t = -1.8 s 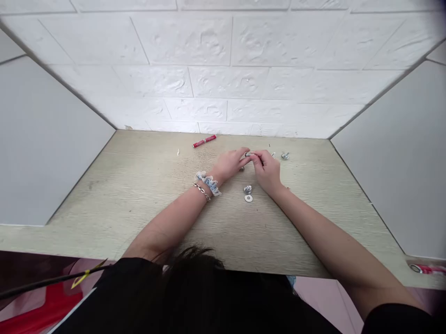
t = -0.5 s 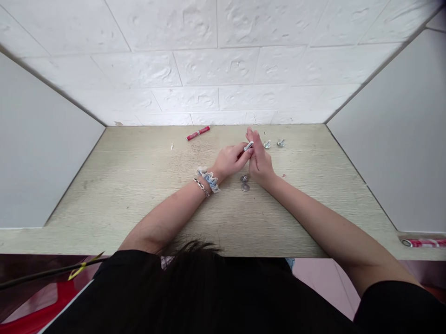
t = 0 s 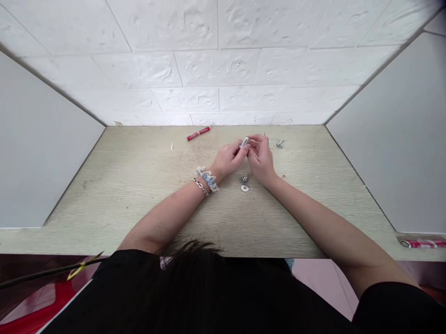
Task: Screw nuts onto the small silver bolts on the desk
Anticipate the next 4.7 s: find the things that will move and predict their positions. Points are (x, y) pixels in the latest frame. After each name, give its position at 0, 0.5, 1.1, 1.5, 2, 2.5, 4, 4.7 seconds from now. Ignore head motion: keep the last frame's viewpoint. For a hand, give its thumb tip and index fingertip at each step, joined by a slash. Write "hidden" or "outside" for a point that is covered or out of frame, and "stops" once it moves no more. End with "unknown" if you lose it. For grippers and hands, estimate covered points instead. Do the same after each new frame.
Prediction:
left hand: (249, 144)/(243, 155) (250, 143)/(241, 155) (252, 149)/(248, 149) (251, 149)/(248, 148) (251, 149)/(248, 149) (251, 147)/(247, 149) (251, 148)/(253, 145) (251, 146)/(255, 147)
right hand: (246, 147)/(245, 139) (253, 142)/(256, 157) (258, 143)/(254, 153) (259, 143)/(255, 156) (259, 142)/(254, 156) (257, 142)/(253, 147) (253, 144)/(252, 145) (243, 153)/(249, 143)

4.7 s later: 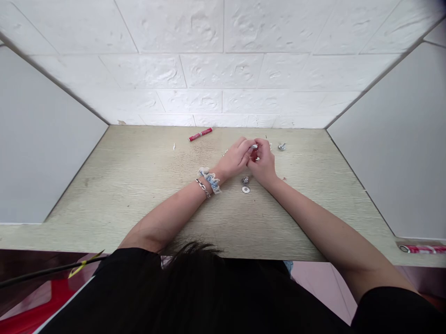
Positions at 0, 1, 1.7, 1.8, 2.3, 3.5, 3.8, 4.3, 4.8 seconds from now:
left hand: (254, 148)/(257, 149) (256, 153)/(261, 152) (255, 154)/(261, 154) (255, 154)/(261, 153) (249, 145)/(251, 146) (249, 147)/(254, 142) (250, 145)/(251, 143) (248, 143)/(250, 141) (249, 143)/(252, 135)
right hand: (245, 155)/(251, 145) (250, 150)/(251, 148) (251, 153)/(249, 147) (251, 153)/(249, 148) (249, 148)/(252, 145) stops

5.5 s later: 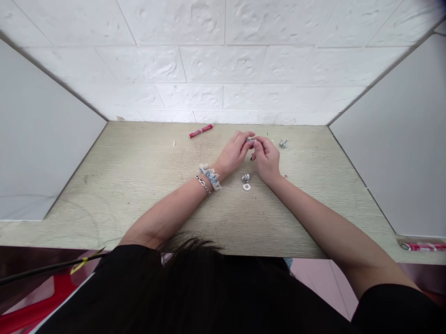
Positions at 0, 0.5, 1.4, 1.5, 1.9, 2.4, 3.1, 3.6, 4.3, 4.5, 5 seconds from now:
right hand: (255, 141)/(250, 140) (264, 138)/(253, 154) (263, 143)/(255, 142) (262, 143)/(254, 141) (260, 140)/(252, 143) (264, 139)/(254, 151) (260, 146)/(254, 139) (262, 141)/(252, 140) (254, 145)/(252, 139) (253, 144)/(252, 137) (255, 142)/(255, 157)

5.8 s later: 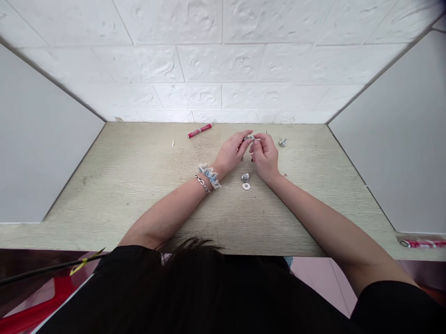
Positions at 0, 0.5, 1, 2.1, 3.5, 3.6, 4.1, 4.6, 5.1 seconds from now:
small silver bolt: (248, 138) (249, 138) (254, 141) (253, 142) (253, 140) (253, 140) (254, 143) stops
left hand: (251, 139)/(252, 132) (253, 141)/(252, 131) (252, 145)/(260, 133) (253, 148)/(254, 135) stops
right hand: (255, 139)/(252, 139) (255, 139)/(252, 139) (259, 136)/(254, 139) (250, 142)/(251, 138) (252, 141)/(253, 136) (253, 140)/(253, 136) (253, 137)/(247, 147) (257, 132)/(247, 149) (257, 134)/(255, 140)

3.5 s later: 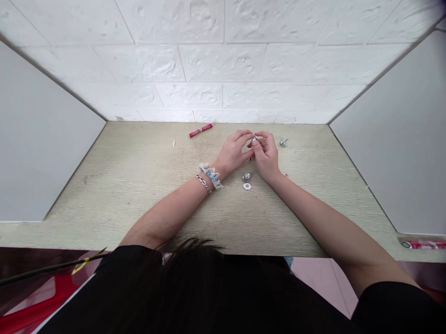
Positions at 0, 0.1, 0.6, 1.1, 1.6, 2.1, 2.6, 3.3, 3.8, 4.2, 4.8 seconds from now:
right hand: (253, 140)/(254, 136) (254, 140)/(254, 136) (254, 137)/(248, 147) (259, 132)/(248, 149) (258, 134)/(256, 140) (262, 131)/(251, 143) (259, 132)/(254, 140) (255, 135)/(254, 140) (257, 133)/(251, 143) (257, 134)/(256, 141) (253, 135)/(249, 143)

